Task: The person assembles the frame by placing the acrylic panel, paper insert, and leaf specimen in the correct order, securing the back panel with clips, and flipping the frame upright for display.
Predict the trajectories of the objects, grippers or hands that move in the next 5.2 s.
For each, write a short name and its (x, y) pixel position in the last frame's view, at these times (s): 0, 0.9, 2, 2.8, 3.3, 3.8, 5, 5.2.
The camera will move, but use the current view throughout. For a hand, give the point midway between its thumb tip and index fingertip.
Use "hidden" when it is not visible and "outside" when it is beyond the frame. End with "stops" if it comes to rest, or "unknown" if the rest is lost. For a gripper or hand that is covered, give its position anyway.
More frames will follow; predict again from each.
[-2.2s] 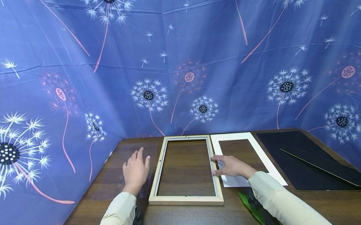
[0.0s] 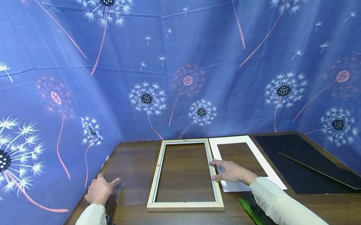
clear acrylic panel: (129, 173) (129, 172) (128, 172) (128, 170) (129, 169) (132, 167) (161, 157) (167, 157)
left hand: (112, 180) (108, 188) (105, 181) (101, 168) (105, 159) (107, 154) (138, 152) (144, 154)

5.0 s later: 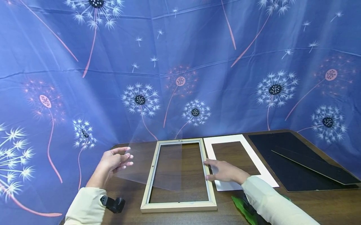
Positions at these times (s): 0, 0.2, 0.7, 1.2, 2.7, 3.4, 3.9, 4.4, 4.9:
clear acrylic panel: (153, 157) (160, 158) (171, 166) (178, 170) stops
left hand: (131, 153) (137, 156) (147, 163) (153, 170) (157, 177) (157, 179) (155, 178) (155, 178) (154, 183)

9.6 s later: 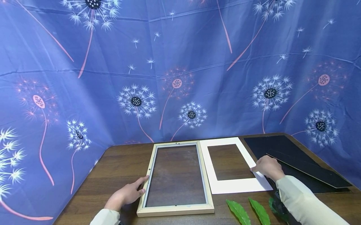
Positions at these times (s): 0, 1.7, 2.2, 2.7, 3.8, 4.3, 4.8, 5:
clear acrylic panel: (175, 173) (175, 173) (179, 173) (182, 173) (187, 172) stops
white paper mat insert: (231, 162) (232, 157) (239, 152) hidden (199, 162) (194, 163) (191, 164) (190, 164)
light wooden picture frame: (175, 176) (175, 176) (179, 175) (182, 175) (187, 174) stops
right hand: (261, 172) (262, 156) (265, 147) unknown

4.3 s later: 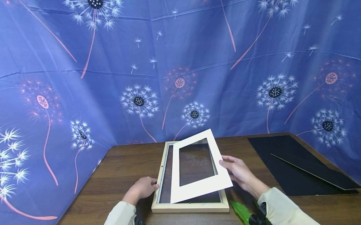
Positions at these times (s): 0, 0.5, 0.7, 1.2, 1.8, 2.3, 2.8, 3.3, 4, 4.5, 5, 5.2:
white paper mat insert: (197, 163) (194, 164) (193, 164) (189, 165) (188, 166) stops
right hand: (224, 161) (221, 162) (220, 164) (217, 165) (215, 167) (216, 171) (218, 172) (219, 172) (225, 172) (237, 175) (248, 188) (253, 194)

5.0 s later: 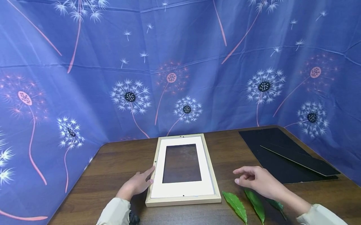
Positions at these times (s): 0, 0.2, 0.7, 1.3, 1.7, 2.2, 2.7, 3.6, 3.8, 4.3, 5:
light green leaf: (235, 205) (235, 205) (235, 205) (235, 205) (235, 205) (234, 205) (234, 205) (235, 197) (235, 190) (230, 177) (210, 158)
right hand: (239, 179) (243, 184) (248, 196) (248, 210) (248, 218) (249, 224) (248, 224) (251, 219) (251, 213) (244, 196) (222, 175)

